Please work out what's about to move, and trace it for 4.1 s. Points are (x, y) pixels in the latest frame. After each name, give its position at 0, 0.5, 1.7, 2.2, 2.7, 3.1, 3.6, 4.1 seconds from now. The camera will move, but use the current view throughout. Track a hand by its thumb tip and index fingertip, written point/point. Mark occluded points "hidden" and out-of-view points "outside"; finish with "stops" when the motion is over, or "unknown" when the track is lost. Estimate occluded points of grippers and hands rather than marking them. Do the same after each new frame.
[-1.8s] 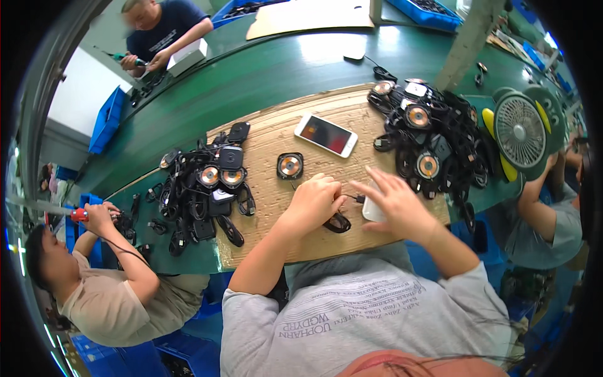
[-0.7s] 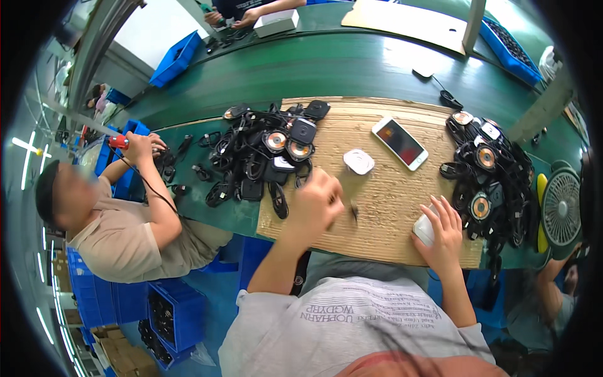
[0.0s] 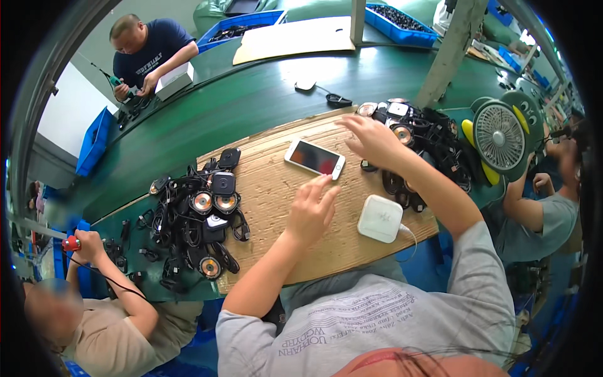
white square power adapter: (380, 219) (380, 219) (380, 219) (380, 219) (380, 219) (378, 217) (357, 215) (368, 206)
black wireless charger with cable: (305, 86) (274, 122) (267, 187) (271, 188) (258, 191) (269, 182) (293, 185) (290, 179)
left hand: (331, 196)/(335, 185) (305, 183)/(306, 175) (307, 187)/(304, 179) (317, 180)/(315, 174) (306, 189)/(309, 183) (323, 202)/(321, 194) (332, 222)/(331, 215) (290, 178)/(305, 176)
right hand: (353, 146)/(342, 125) (298, 113)/(293, 108) (323, 185)/(326, 180) (320, 191)/(323, 188) (326, 184)/(325, 172) (380, 234)/(371, 204) (364, 236)/(349, 215) (365, 236)/(367, 198)

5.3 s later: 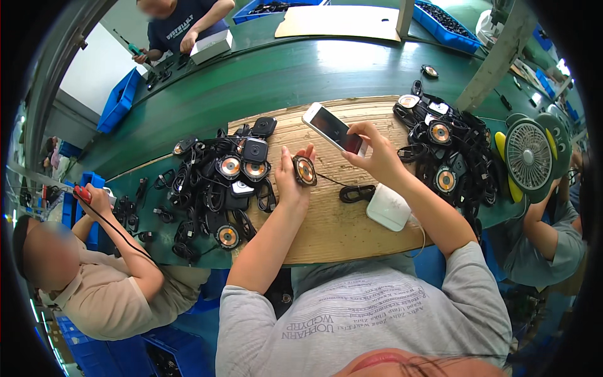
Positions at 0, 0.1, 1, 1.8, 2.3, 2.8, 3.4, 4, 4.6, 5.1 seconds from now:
white smartphone: (334, 130) (336, 129) (347, 114) (336, 134) (322, 142) (322, 147) (316, 148) (333, 139) (323, 139) (323, 139)
black wireless charger with cable: (304, 171) (307, 170) (303, 155) hidden hidden hidden hidden (300, 160) (301, 173) (224, 157)
black wireless charger with cable: (430, 72) (430, 72) (430, 72) (430, 72) (430, 72) (352, 78) hidden hidden (375, 155) (375, 155)
left hand: (280, 147)/(293, 152) (282, 148)/(295, 151) (282, 141)/(299, 139) (344, 157)/(347, 136) (326, 144)/(327, 137) (325, 148)/(326, 143) (322, 148)/(320, 142) (343, 167)/(339, 170) (348, 191)/(349, 184) (175, 163)/(163, 143)
right hand: (349, 159)/(352, 138) (349, 156)/(354, 136) (355, 140)/(364, 121) (356, 153)/(360, 133) (376, 88)/(375, 70) (386, 89)/(380, 77) (347, 170)/(341, 124) (352, 151)/(354, 115) (387, 223)/(386, 198) (407, 163)/(402, 143)

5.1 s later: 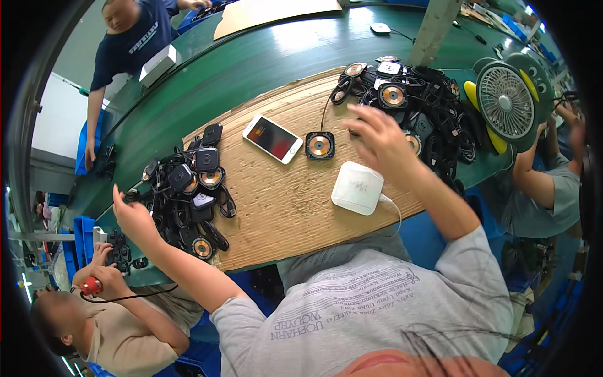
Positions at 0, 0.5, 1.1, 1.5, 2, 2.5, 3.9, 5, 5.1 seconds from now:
white square power adapter: (357, 188) (357, 188) (357, 188) (357, 188) (357, 188) (357, 188) (360, 196) (347, 197) (347, 197)
black wireless charger with cable: (319, 144) (303, 147) (235, 178) (233, 179) (232, 186) (242, 188) (254, 166) hidden hidden
left hand: (135, 196)/(121, 182) (257, 181)/(252, 155) (275, 138)/(282, 137) (273, 137)/(285, 137) (281, 149)/(283, 147) (287, 161)/(287, 153) (224, 184)/(247, 172) (265, 147)/(264, 126) (265, 147)/(265, 126)
right hand: (356, 146)/(343, 126) (317, 108)/(301, 90) (298, 149)/(290, 128) (300, 151)/(296, 140) (295, 154)/(298, 147) (300, 166)/(302, 161) (357, 212)/(353, 177) (285, 146)/(281, 110) (284, 147)/(278, 111)

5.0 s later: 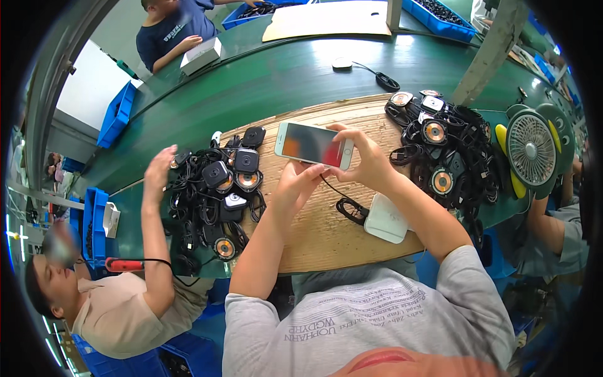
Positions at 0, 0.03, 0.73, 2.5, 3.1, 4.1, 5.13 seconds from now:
white smartphone: (314, 145) (312, 146) (307, 155) (298, 162) (299, 156) (355, 155) (355, 155)
white square power adapter: (387, 219) (387, 219) (387, 219) (387, 219) (387, 219) (373, 224) (393, 221)
black wireless charger with cable: hidden hidden hidden hidden hidden (291, 172) (241, 175)
left hand: (316, 163)/(316, 142) (316, 163)/(316, 143) (312, 166)/(311, 151) (311, 160)/(310, 146) (304, 160)/(303, 146) (337, 209)/(338, 202) unknown
right hand: (335, 165)/(338, 131) (333, 166)/(335, 131) (333, 176)/(319, 139) (335, 174)/(321, 139) (330, 173)/(314, 137) (368, 240)/(357, 205) unknown

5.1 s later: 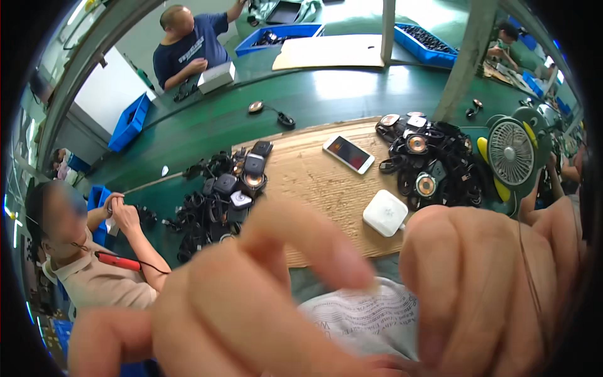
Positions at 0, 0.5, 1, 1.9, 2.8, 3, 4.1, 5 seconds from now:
white square power adapter: (385, 212) (385, 212) (385, 212) (385, 212) (385, 212) (385, 212) (383, 204) (362, 191)
black wireless charger with cable: (255, 107) (255, 107) (255, 107) (228, 105) (303, 125) (307, 122) (301, 138) (302, 143)
right hand: (467, 228)/(496, 205) (548, 304)/(560, 299) (572, 246)/(579, 241) (259, 111)/(268, 113) (347, 160)/(345, 153) (347, 156)/(347, 150) (379, 219)/(378, 186) (361, 212)/(354, 182)

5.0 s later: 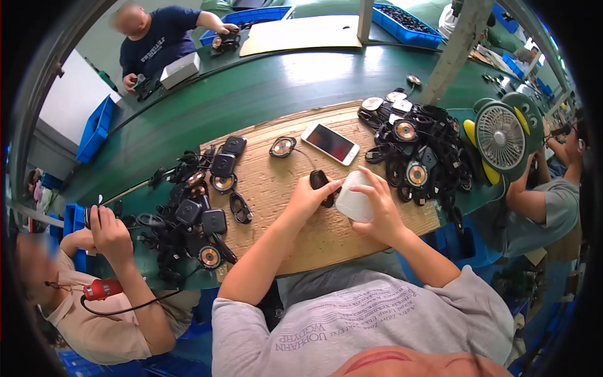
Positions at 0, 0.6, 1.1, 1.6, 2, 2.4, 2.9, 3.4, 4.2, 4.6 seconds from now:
white smartphone: (330, 143) (330, 143) (320, 136) (301, 161) stops
white square power adapter: (355, 197) (363, 209) stops
black wireless charger with cable: (283, 147) (274, 148) (304, 150) hidden hidden hidden hidden hidden hidden hidden
left hand: (337, 185)/(333, 186) (284, 156)/(269, 140) (308, 168)/(304, 149) (317, 159)/(315, 151) (310, 158)/(309, 149) (309, 160)/(308, 151) (308, 155)/(307, 148) (309, 157)/(307, 149) (312, 159)/(310, 151) (314, 159)/(312, 153)
right hand: (355, 221)/(348, 190) (345, 168)/(339, 138) (326, 158)/(328, 126) (323, 169)/(324, 131) (326, 171)/(322, 132) (326, 173)/(322, 134) (326, 169)/(322, 130) (326, 170)/(322, 132) (329, 173)/(324, 135) (331, 174)/(326, 136)

